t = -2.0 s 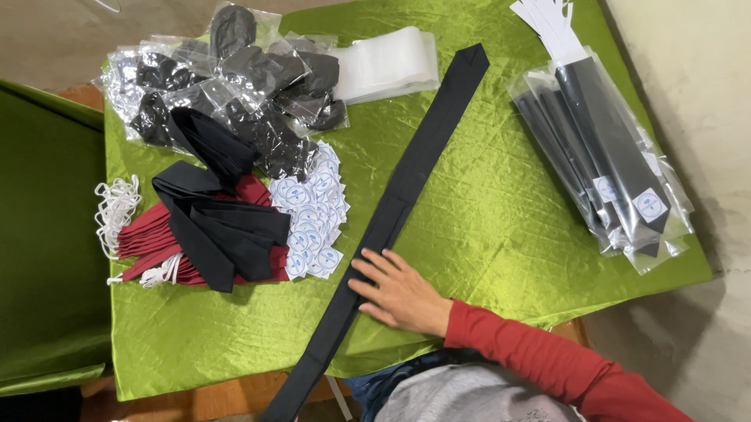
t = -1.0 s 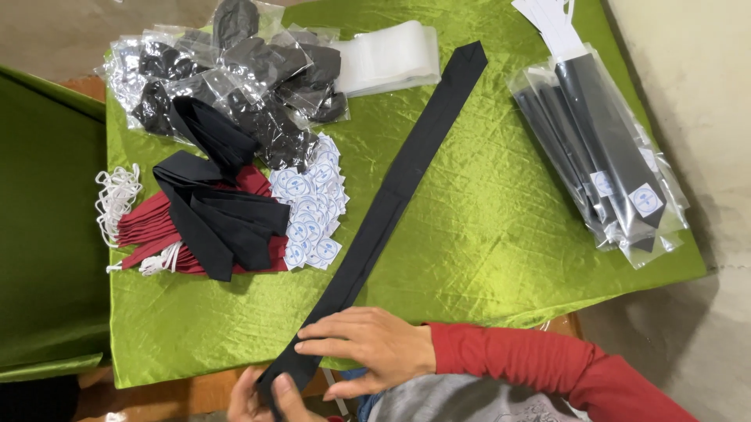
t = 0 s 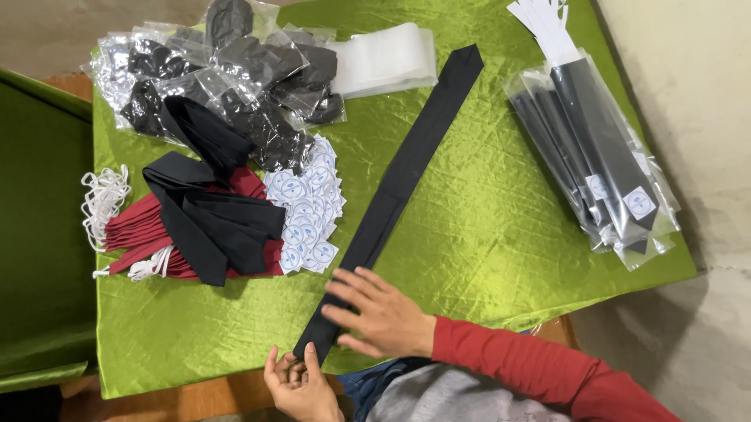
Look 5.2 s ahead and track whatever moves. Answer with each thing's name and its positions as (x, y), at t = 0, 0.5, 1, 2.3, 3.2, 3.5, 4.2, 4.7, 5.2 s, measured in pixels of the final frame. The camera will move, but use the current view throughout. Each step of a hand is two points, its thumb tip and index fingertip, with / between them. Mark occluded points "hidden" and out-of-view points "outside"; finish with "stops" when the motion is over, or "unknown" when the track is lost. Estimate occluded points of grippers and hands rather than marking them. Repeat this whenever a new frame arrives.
black necktie: (385, 213) (390, 209) (426, 200) (431, 215) (427, 211) (426, 216) (426, 222) (429, 222) (448, 264)
left hand: (306, 347)/(275, 349) (329, 329)/(294, 308) (410, 286)/(410, 250) (453, 318)/(443, 287) (469, 324)/(446, 284) (465, 327)/(448, 291) (446, 334)/(452, 322) (444, 331)/(444, 316) (405, 369)/(372, 336)
right hand: (337, 341)/(326, 309) (358, 316)/(340, 306) (414, 277)/(403, 264) (440, 172)/(444, 150) (425, 232)/(418, 190) (422, 190)/(416, 153) (419, 177)/(417, 143) (419, 145)/(418, 133) (400, 419)/(378, 414)

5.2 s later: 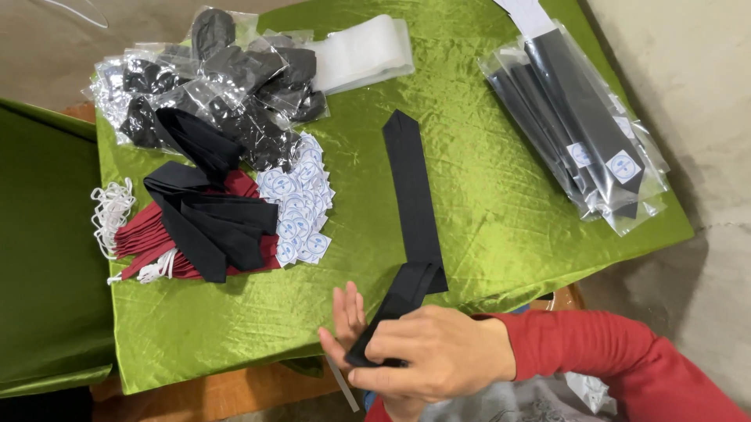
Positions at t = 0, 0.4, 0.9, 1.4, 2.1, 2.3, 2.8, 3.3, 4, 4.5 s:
black necktie: (420, 234) (423, 256) (414, 264) (348, 249) (342, 254) (343, 255) (342, 254) (348, 247) (357, 235) (357, 232)
left hand: (387, 338)/(354, 310) (352, 382)/(329, 356) (266, 419)/(233, 393) (248, 380)/(246, 375) (244, 389)/(253, 377) (255, 392)/(261, 384) (256, 384)/(257, 384) (256, 380)/(262, 380) (277, 363)/(254, 359) (286, 352)/(259, 350)
right hand: (377, 380)/(357, 377) (412, 152)/(411, 131) (406, 133)/(406, 104) (436, 116)/(444, 94) (344, 248)/(357, 245) (349, 238)/(356, 236) (340, 250)/(344, 234) (306, 319)/(328, 317) (323, 285)/(319, 266) (330, 283)/(328, 277)

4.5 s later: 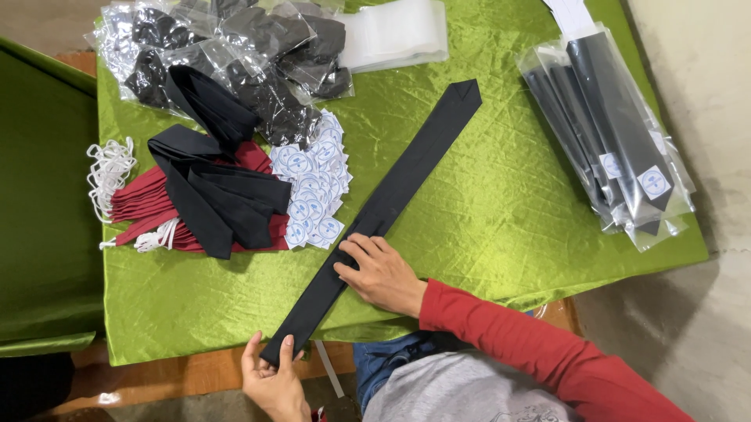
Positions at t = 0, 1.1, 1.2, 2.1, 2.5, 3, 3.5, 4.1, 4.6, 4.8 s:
black necktie: (373, 223) (372, 222) (375, 218) (429, 159) (438, 169) stops
left hand: (288, 338)/(260, 334) (279, 332)/(256, 325) (289, 325)/(266, 312) (404, 228)/(395, 204) (440, 262)/(441, 240) (451, 269)/(453, 248) (456, 264)/(457, 238) (486, 265)/(461, 220) (482, 269)/(467, 227) (483, 284)/(467, 241)
right hand: (342, 272)/(341, 266) (323, 327)/(314, 292) (326, 314)/(318, 290) (442, 137)/(459, 114) (444, 133)/(452, 110) (437, 130)/(447, 118) (436, 126)/(438, 113) (423, 165)/(430, 123) (403, 155)/(403, 114) (410, 136)/(400, 104)

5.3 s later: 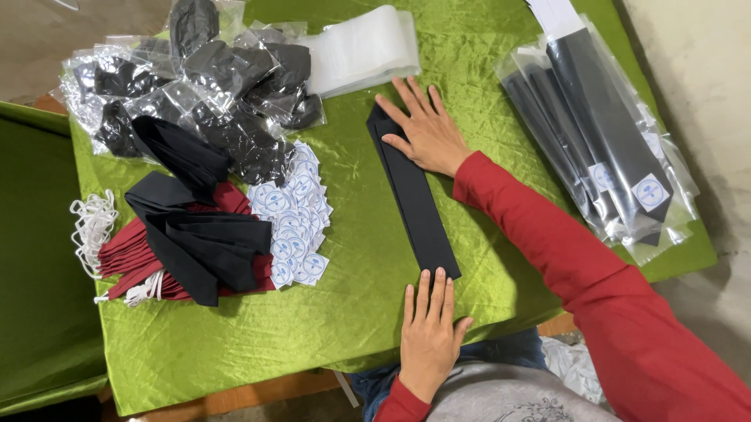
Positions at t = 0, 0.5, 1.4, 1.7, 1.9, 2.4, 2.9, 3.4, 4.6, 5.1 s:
black necktie: (414, 195) (414, 199) (417, 200) (409, 193) (412, 191) (418, 196) (422, 202) (413, 205) stops
left hand: (474, 317)/(451, 279) (379, 166)/(362, 141) (396, 156)/(385, 129) (394, 155)/(384, 126) (395, 153)/(386, 126) (399, 151)/(387, 122) (402, 149)/(384, 150) (385, 152)/(377, 152) (408, 205)/(411, 182) (424, 228)/(414, 192)
right hand: (383, 138)/(378, 95) (392, 125)/(402, 110) (397, 130)/(403, 117) (413, 221)/(402, 190) (427, 281)/(412, 247) (423, 310)/(420, 273) (421, 295)/(421, 280) (436, 280)/(430, 255) (403, 184)/(386, 160) (405, 147)/(388, 123)

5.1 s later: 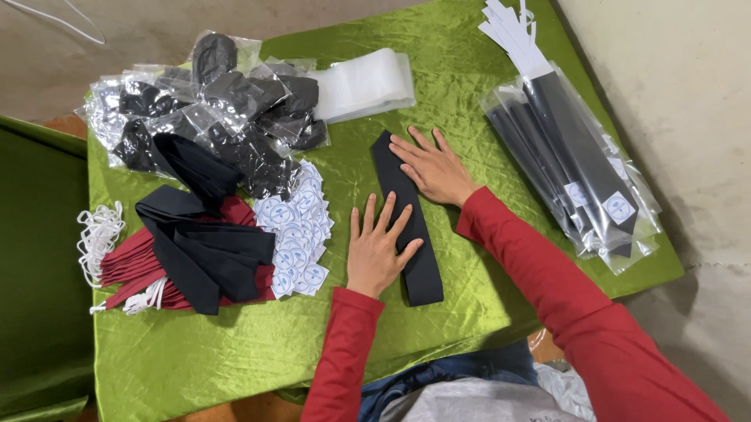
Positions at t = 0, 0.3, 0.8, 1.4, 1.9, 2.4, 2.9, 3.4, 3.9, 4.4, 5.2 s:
right hand: (402, 167)/(387, 145) (402, 166)/(388, 146) (402, 167)/(388, 147) (402, 167)/(388, 147) (401, 167)/(388, 148) (402, 167)/(389, 148) (402, 167)/(389, 148) (402, 167)/(390, 147) (403, 168)/(391, 144) (411, 257)/(394, 230) (393, 181)/(380, 156)

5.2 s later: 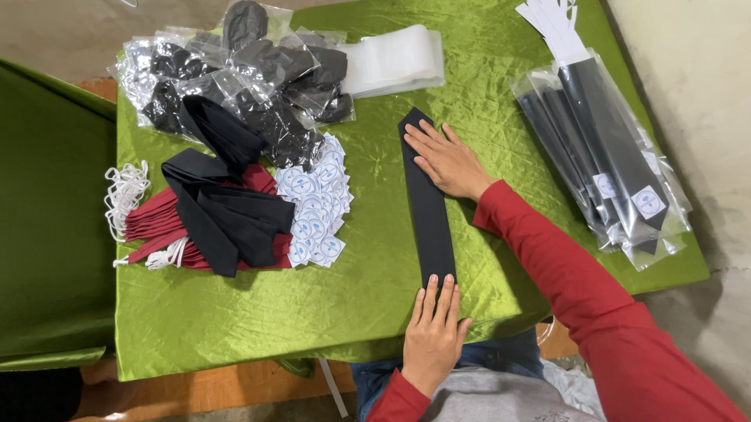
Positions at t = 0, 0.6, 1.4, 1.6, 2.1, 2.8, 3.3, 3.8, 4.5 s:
small white label with blue logo: hidden hidden hidden hidden hidden hidden (298, 200) (374, 216) (430, 147)
left hand: (473, 318)/(458, 286) (464, 308)/(461, 290) (440, 240)/(440, 210) (441, 233)/(437, 202) (441, 233)/(434, 197) (323, 203)/(301, 189) (296, 195)/(292, 194) (360, 214)/(360, 209) (463, 272)/(446, 253)
right hand: (415, 161)/(403, 135) (430, 253)/(417, 220) (440, 294)/(427, 274) (441, 292)/(429, 276) (440, 293)/(424, 274) (440, 293)/(425, 273) (439, 295)/(424, 274) (443, 253)/(435, 233) (440, 147)/(448, 146)

